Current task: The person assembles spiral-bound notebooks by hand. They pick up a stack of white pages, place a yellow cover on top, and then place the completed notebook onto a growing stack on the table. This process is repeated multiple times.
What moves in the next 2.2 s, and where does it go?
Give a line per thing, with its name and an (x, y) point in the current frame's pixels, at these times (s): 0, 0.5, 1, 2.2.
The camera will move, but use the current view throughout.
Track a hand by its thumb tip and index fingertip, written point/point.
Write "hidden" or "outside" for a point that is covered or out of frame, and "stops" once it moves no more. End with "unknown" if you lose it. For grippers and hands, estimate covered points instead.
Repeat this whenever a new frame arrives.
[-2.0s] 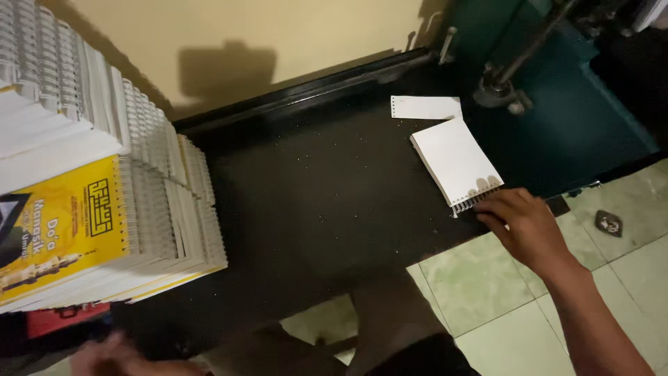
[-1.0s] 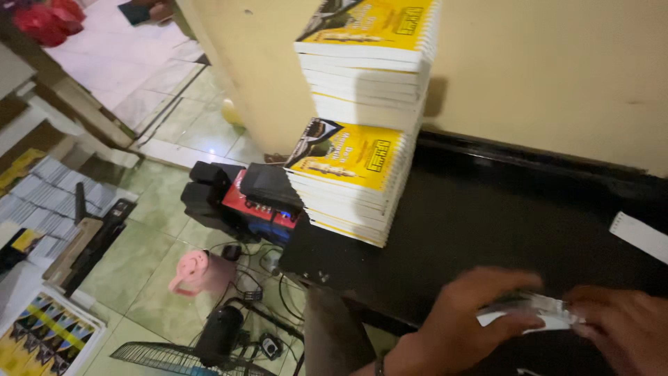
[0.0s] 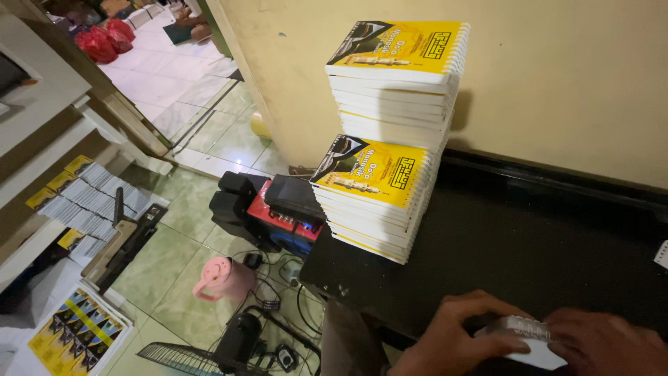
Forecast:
left hand: (535, 349)/(537, 321) (536, 332)/(528, 317) (505, 331)/(505, 315) (512, 347)/(496, 308)
right hand: (552, 351)/(544, 342) (550, 341)/(542, 346) (559, 366)/(548, 308) (577, 344)/(563, 316)

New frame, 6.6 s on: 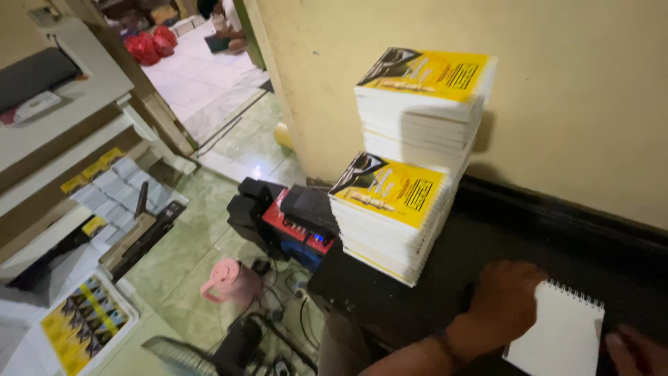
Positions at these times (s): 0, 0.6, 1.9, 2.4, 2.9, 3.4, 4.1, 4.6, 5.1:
spiral notebook with yellow cover and white pages: (558, 332) (551, 340) (546, 333) (569, 314) (612, 285) (624, 288) stops
left hand: (525, 306)/(548, 286) (534, 292)/(540, 298) outside/(505, 336) (542, 354)/(538, 306) (586, 322)/(561, 267) (603, 328)/(584, 278) stops
right hand: (608, 342)/(622, 330) (596, 322)/(596, 312) unknown

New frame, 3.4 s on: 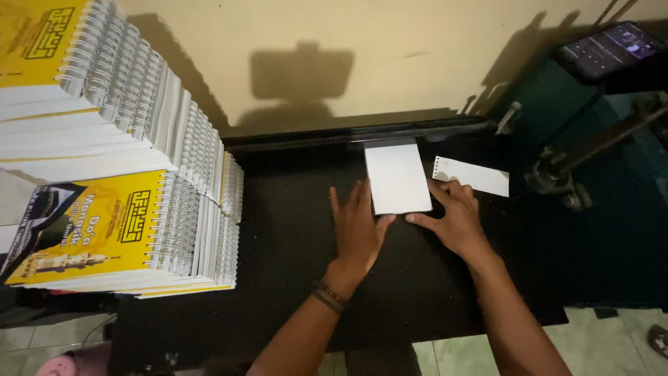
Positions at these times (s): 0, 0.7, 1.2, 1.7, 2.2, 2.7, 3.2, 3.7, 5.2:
spiral notebook with yellow cover and white pages: (398, 178) (399, 177) (399, 177) (399, 178) (400, 179) (399, 178) (399, 179) (378, 212) (376, 222)
left hand: (394, 222)/(368, 187) (396, 218)/(369, 184) (395, 219)/(370, 184) (395, 219)/(370, 185) (395, 218)/(369, 183) (394, 218)/(368, 183) (393, 224)/(369, 187) (365, 207)/(347, 191) (346, 223)/(350, 214)
right hand: (410, 224)/(425, 186) (411, 221)/(425, 183) (412, 222)/(426, 184) (412, 222)/(426, 183) (412, 222)/(427, 184) (411, 221)/(427, 184) (413, 222)/(427, 184) (392, 199)/(401, 188) (410, 219)/(407, 207)

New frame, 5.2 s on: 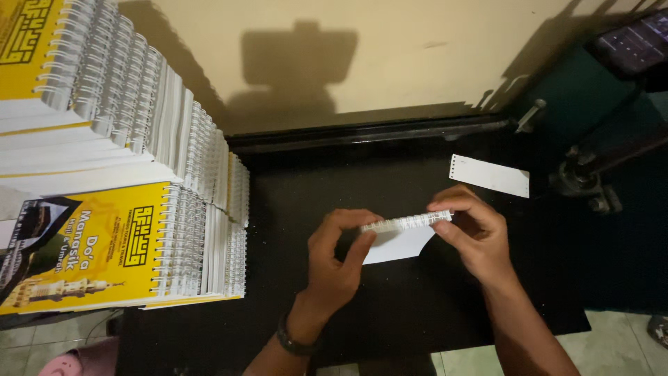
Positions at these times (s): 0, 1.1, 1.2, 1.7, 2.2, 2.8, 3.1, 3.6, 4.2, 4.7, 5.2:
spiral notebook with yellow cover and white pages: (402, 234) (395, 209) (411, 197) (400, 196) (370, 187) (387, 202) (380, 203) (379, 207) stops
left hand: (371, 238)/(375, 227) (395, 247)/(344, 190) (412, 271)/(385, 205) (382, 233)/(384, 209) (360, 221)/(345, 190) (364, 219)/(354, 198) (351, 214)/(316, 176) (369, 222)/(346, 197) (361, 219)/(351, 200) stops
right hand: (437, 229)/(433, 215) (414, 228)/(408, 218) (423, 207)/(415, 199) (405, 233)/(439, 167) (517, 172)/(488, 161) (427, 212)/(430, 188) (420, 212)/(414, 198) (420, 213)/(423, 197) (422, 212)/(425, 202) (420, 211)/(425, 193) (424, 207)/(424, 196)

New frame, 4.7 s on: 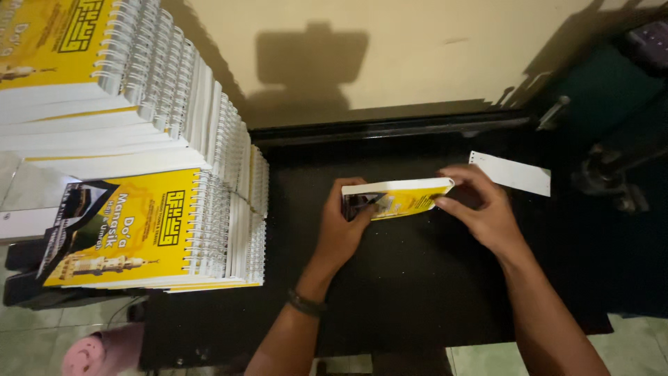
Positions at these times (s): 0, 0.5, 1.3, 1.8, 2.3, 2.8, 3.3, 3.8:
spiral notebook with yellow cover and white pages: (397, 198) (399, 202) (408, 281) (365, 313) (77, 249) (78, 235) (89, 238) (95, 239)
left hand: (377, 212)/(366, 196) (375, 214)/(365, 196) (384, 285)/(390, 251) outside/(255, 347) (2, 319)/outside (7, 273)/(1, 261) (45, 296)/(25, 269) (55, 292)/(36, 266)
right hand: (437, 207)/(442, 189) (440, 203)/(441, 192) (449, 292)/(431, 226) (433, 315)/(414, 285) (192, 291)/(171, 229) (162, 301)/(137, 220) (174, 287)/(146, 243) (170, 286)/(142, 256)

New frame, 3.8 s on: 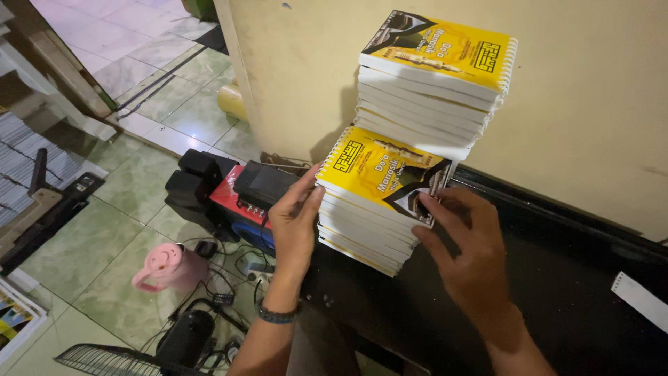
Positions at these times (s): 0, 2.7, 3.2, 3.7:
left hand: (323, 195)/(318, 173) (394, 285)/(403, 275) (403, 283)/(411, 275) (387, 290)/(398, 281)
right hand: (420, 232)/(425, 202) outside outside outside

